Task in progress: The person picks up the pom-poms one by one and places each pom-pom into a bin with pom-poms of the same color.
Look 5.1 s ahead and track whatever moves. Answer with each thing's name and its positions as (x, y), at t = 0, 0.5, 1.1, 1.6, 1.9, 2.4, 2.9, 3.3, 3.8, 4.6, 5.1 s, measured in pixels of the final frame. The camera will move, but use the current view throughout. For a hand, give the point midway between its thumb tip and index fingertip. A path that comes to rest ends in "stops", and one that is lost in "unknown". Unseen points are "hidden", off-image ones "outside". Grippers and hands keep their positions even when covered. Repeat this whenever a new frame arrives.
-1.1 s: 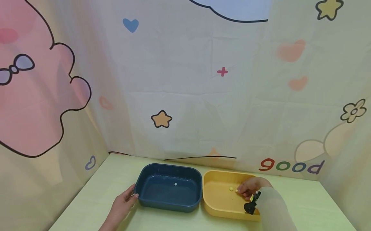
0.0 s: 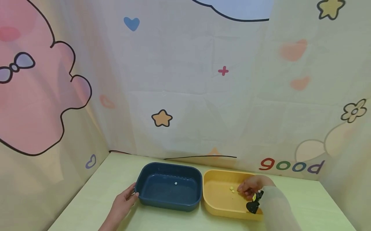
right hand: (237, 186) (237, 179) (235, 184) (227, 202) (220, 213) (209, 224) (204, 227) (202, 228) (202, 230) (202, 227) (202, 222)

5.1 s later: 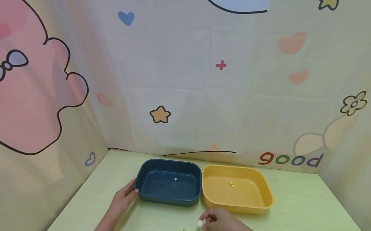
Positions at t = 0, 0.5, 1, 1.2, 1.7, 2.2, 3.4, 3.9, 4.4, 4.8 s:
large white pom-pom: (200, 223) (199, 207) (199, 183) (196, 175) (190, 163) (184, 160) (177, 172) (175, 178) (175, 184) (176, 185)
right hand: (202, 217) (200, 202) (200, 180) (198, 173) (193, 163) (188, 159) (180, 169) (178, 174) (179, 179) (179, 180)

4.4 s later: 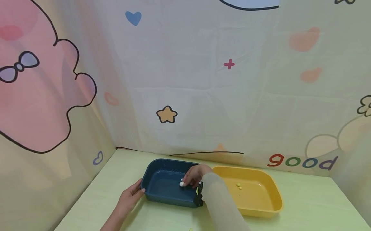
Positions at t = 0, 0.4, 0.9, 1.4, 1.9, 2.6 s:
large white pom-pom: (181, 184) (182, 185) (188, 197) stops
right hand: (185, 180) (186, 181) (186, 181) (187, 169) (189, 160) (198, 190)

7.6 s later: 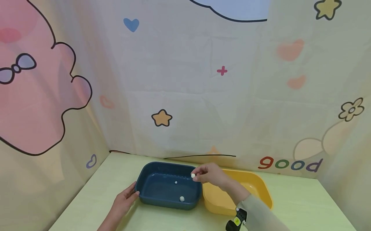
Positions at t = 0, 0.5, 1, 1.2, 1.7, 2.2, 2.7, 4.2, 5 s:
medium white pom-pom: (193, 175) (189, 159) (187, 154) (186, 153) (184, 158) (180, 165) (176, 170) (179, 188) (178, 186)
right hand: (194, 173) (190, 158) (188, 154) (187, 153) (186, 157) (181, 163) (179, 169) (182, 181) (182, 174)

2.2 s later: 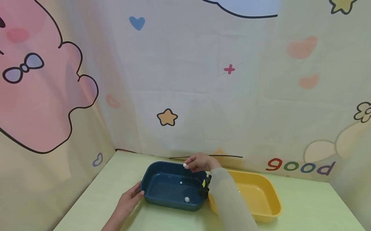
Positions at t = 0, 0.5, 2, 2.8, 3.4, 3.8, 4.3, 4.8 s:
medium white pom-pom: (185, 165) (181, 171) (184, 188) stops
right hand: (186, 163) (184, 169) (187, 182) (187, 175) (185, 163) (193, 171) (201, 196) (201, 221)

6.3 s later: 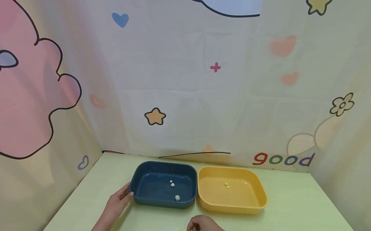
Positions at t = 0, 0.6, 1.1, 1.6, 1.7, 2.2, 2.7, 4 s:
small yellow pom-pom: hidden hidden (208, 226) (221, 206) (223, 201) (228, 185) (229, 173) (231, 187)

